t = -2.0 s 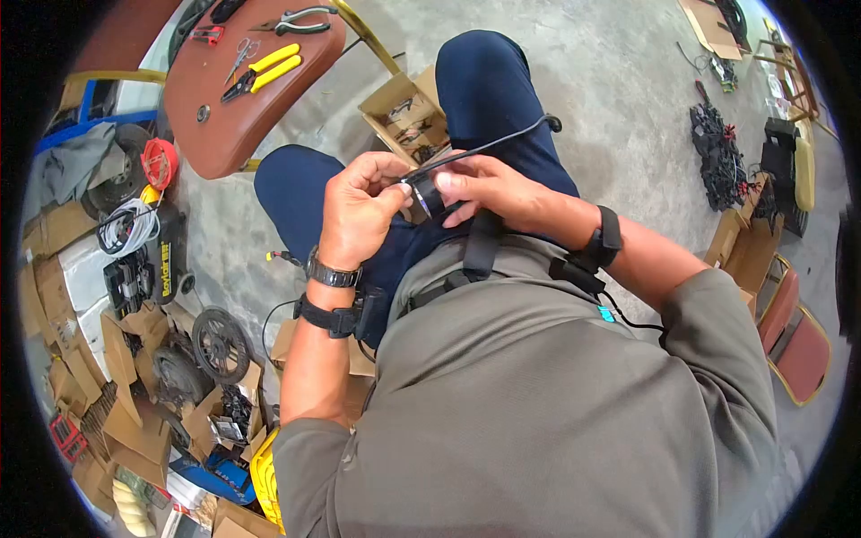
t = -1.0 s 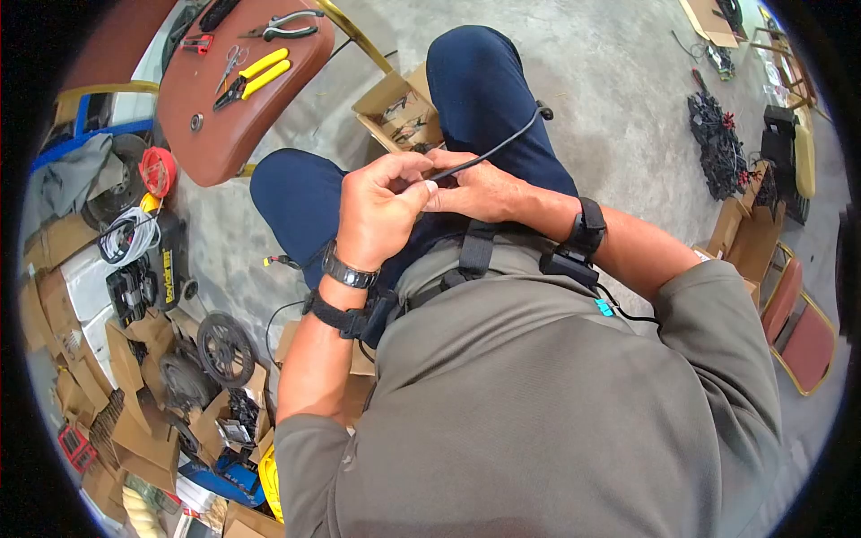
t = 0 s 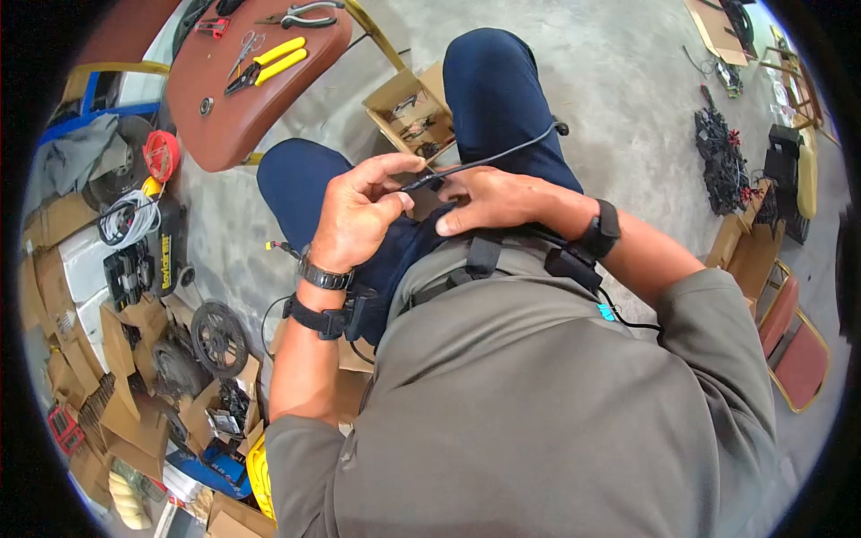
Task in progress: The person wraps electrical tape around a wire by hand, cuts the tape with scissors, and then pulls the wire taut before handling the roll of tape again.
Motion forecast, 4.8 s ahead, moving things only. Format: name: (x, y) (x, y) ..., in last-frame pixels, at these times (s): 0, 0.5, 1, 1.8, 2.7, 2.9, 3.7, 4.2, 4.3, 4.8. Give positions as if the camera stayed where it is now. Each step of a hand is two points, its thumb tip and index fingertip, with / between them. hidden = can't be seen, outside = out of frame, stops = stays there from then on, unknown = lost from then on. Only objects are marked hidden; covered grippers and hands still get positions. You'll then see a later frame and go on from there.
black cable with connectors: (425, 179) (402, 178) (396, 184) (412, 189) (415, 177) (398, 160) (403, 136) (408, 144) stops
roll of black electrical tape: (426, 202) (422, 178) hidden hidden (426, 169) (426, 161) (400, 142) (404, 153) (406, 161) (407, 166)
left hand: (409, 197)/(417, 161) (387, 199)/(383, 191) (386, 200)/(383, 195) (395, 212)/(393, 208) (370, 216)/(362, 208) (345, 212)/(342, 204) (377, 165)/(362, 150) (389, 167)/(382, 157) stops
right hand: (443, 222)/(436, 195) (432, 188)/(418, 170) (413, 188)/(419, 177) (431, 192)/(420, 180) (491, 166)/(484, 151) (490, 127)/(485, 115) (452, 115)/(452, 111) (438, 121)/(449, 120) stops

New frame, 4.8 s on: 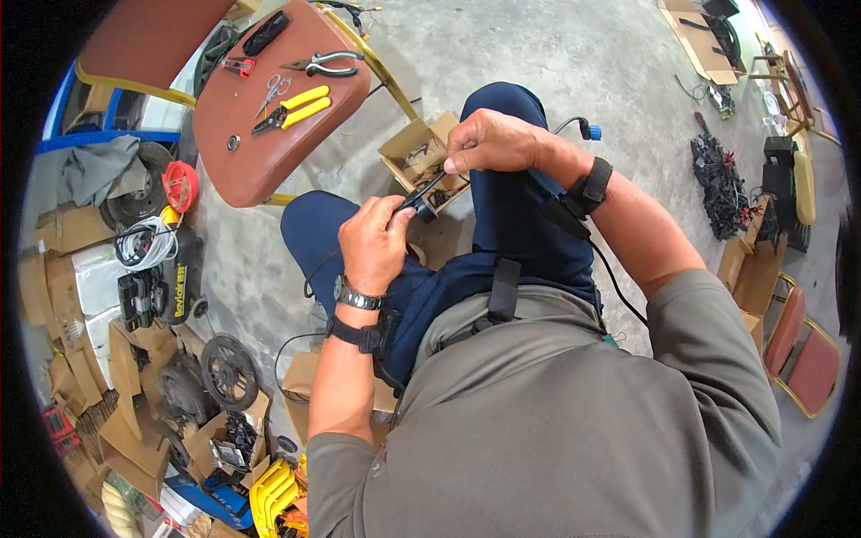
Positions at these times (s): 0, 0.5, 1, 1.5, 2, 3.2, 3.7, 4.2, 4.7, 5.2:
black cable with connectors: (422, 190) (415, 183) (409, 178) (415, 178) (422, 190) (417, 187) (413, 182) (414, 190) (400, 192) (396, 191)
roll of black electrical tape: (424, 211) (413, 202) (406, 195) (410, 201) (418, 214) hidden hidden (413, 208) (393, 191) (403, 194)
left hand: (408, 211)/(402, 201) (395, 202)/(390, 193) (388, 197)/(383, 194) (403, 195)/(396, 186) (414, 206)/(404, 206) (420, 202)/(408, 196) (407, 197)/(399, 195) (409, 204)/(396, 201) (388, 206)/(372, 205) (415, 201)/(386, 170)
right hand: (449, 170)/(456, 171) (446, 166)/(455, 163) (438, 161)/(454, 163) (436, 163)/(455, 167) (440, 166)/(450, 168) (436, 160)/(455, 166) (433, 156)/(451, 162) (432, 163)/(448, 167) (431, 156)/(449, 164) (426, 156)/(447, 163)

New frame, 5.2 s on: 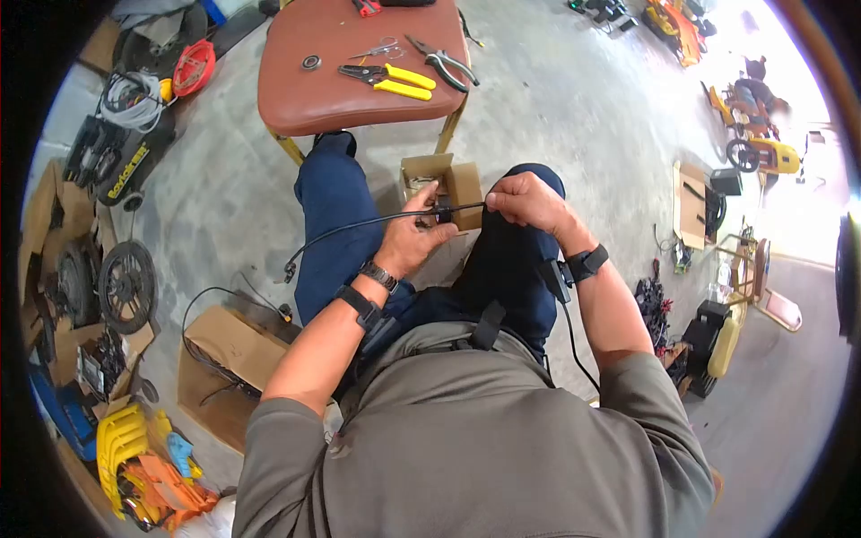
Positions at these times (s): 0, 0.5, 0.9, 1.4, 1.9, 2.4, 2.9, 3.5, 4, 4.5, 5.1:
black cable with connectors: (441, 210) (448, 209) (454, 213) (444, 219) (435, 214) (428, 200) (424, 198) (449, 211) (464, 225) (467, 229) (460, 224)
roll of black electrical tape: (443, 215) (440, 218) (442, 224) (436, 226) (438, 223) (438, 213) (437, 212) (447, 219) (454, 231) (456, 238) (455, 244)
small silver scissors: (379, 50) (379, 50) (379, 50) (379, 50) (379, 50) (381, 51) (388, 39) (494, 272) (462, 318) (489, 255) (491, 240)
left hand: (454, 228)/(436, 186) (452, 233)/(445, 207) (449, 236)/(441, 208) (448, 240)/(444, 213) (456, 237)/(449, 215) (458, 225)/(446, 202) (458, 222)/(449, 202) (457, 231)/(450, 212) (459, 243)/(453, 224) (460, 251)/(455, 228) (455, 251)/(449, 237)
right hand: (488, 198)/(496, 213) (485, 199)/(496, 215) (481, 209)/(485, 209) (459, 226)/(462, 220) (458, 207)/(459, 201) (395, 52)/(385, 44) (390, 48)/(379, 40) (495, 292)/(483, 278) (479, 334)/(461, 318) (514, 279)/(509, 261) (510, 267)/(503, 245)

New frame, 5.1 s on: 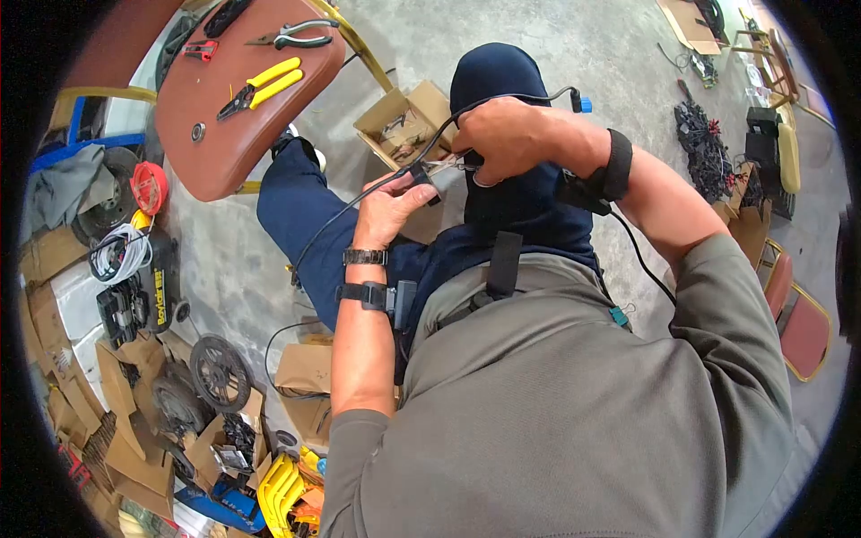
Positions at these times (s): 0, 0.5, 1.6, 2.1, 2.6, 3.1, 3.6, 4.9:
black cable with connectors: (412, 164) (409, 165) (406, 168) (394, 167) (394, 167) (394, 167) (394, 167) (388, 184)
roll of black electrical tape: (425, 184) (424, 186) (425, 188) (424, 192) (412, 219) (215, 158) stops
small silver scissors: (452, 161) (441, 168) (440, 168) (441, 170) (408, 142) (248, 68) stops
left hand: (429, 191)/(421, 178) (430, 190)/(423, 177) (427, 193)/(413, 179) (430, 197)/(423, 178) (418, 237)/(406, 204) (224, 154)/(201, 147) (257, 183)/(242, 171) (384, 195)/(381, 190)
right hand: (489, 178)/(472, 157) (473, 181)/(456, 166) (467, 177)/(445, 164) (462, 179)/(452, 168) (446, 154)/(431, 137) (267, 62)/(261, 55) (254, 81)/(258, 77) (409, 178)/(406, 172)

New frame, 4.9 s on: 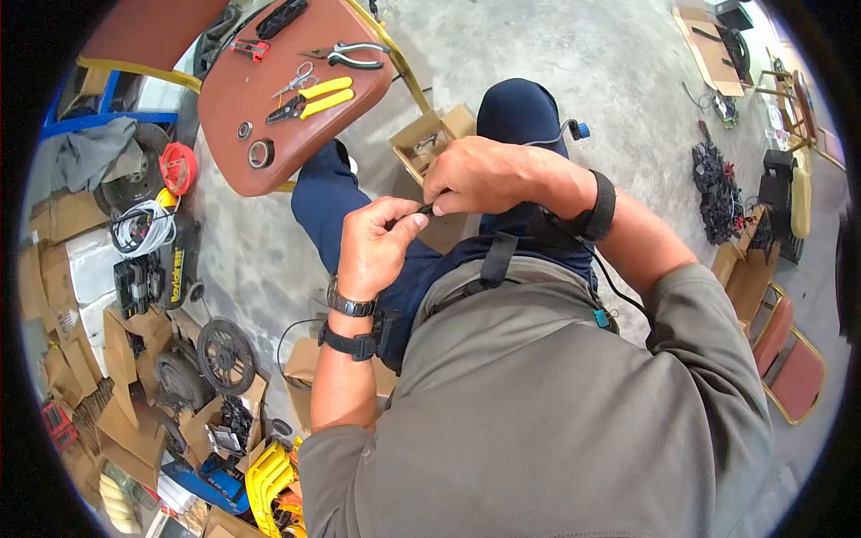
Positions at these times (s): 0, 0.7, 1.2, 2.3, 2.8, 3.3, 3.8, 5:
black cable with connectors: (424, 208) (423, 216) (438, 238) (427, 250) (422, 248) (405, 238) (405, 226) (433, 179)
left hand: (422, 221)/(419, 216) (418, 224)/(418, 224) (428, 251)/(420, 249) (416, 259)/(411, 253) (410, 262)/(403, 254) (397, 251)/(391, 242) (387, 244)/(378, 228) (405, 206)/(398, 212)
right hand: (445, 209)/(442, 202) (441, 217)/(445, 206) (464, 245)/(462, 236) (443, 259)/(432, 256) (436, 257)/(426, 254) (430, 238)/(410, 229) (433, 220)/(419, 205) (492, 170)/(500, 166)

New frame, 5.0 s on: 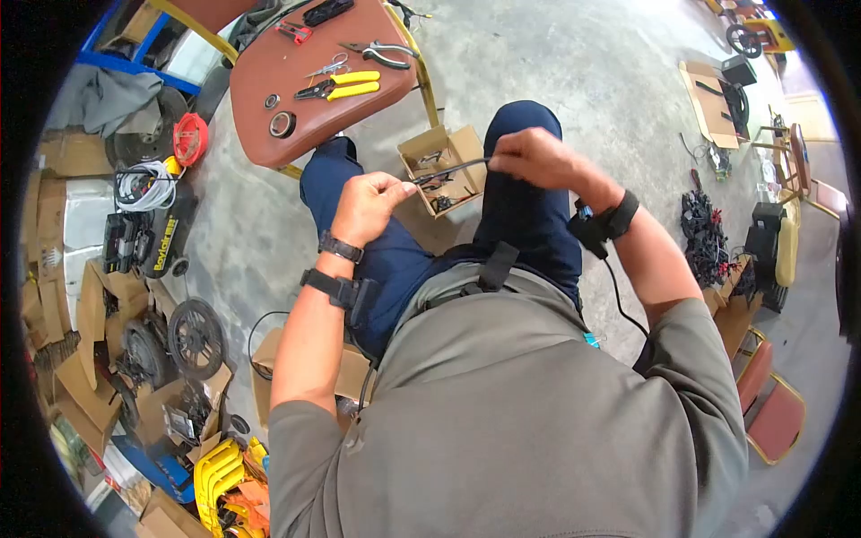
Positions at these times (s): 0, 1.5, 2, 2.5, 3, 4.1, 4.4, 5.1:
black cable with connectors: (437, 174) (428, 120) (429, 131) (433, 142) (424, 145) (420, 147) (422, 145) (421, 175)
left hand: (408, 190)/(400, 196) (280, 202)/(276, 212) (297, 220)/(302, 217) (291, 221)/(304, 221) (287, 223)/(301, 221) (284, 218)/(301, 217) (287, 224)/(295, 219) (309, 257)/(292, 235)
right hand: (494, 166)/(501, 167) (583, 108)/(583, 108) (576, 138)/(582, 137) (568, 155)/(570, 152) (566, 158)/(570, 154) (568, 156)/(580, 159) (568, 147)/(573, 146) (585, 178)/(581, 158)

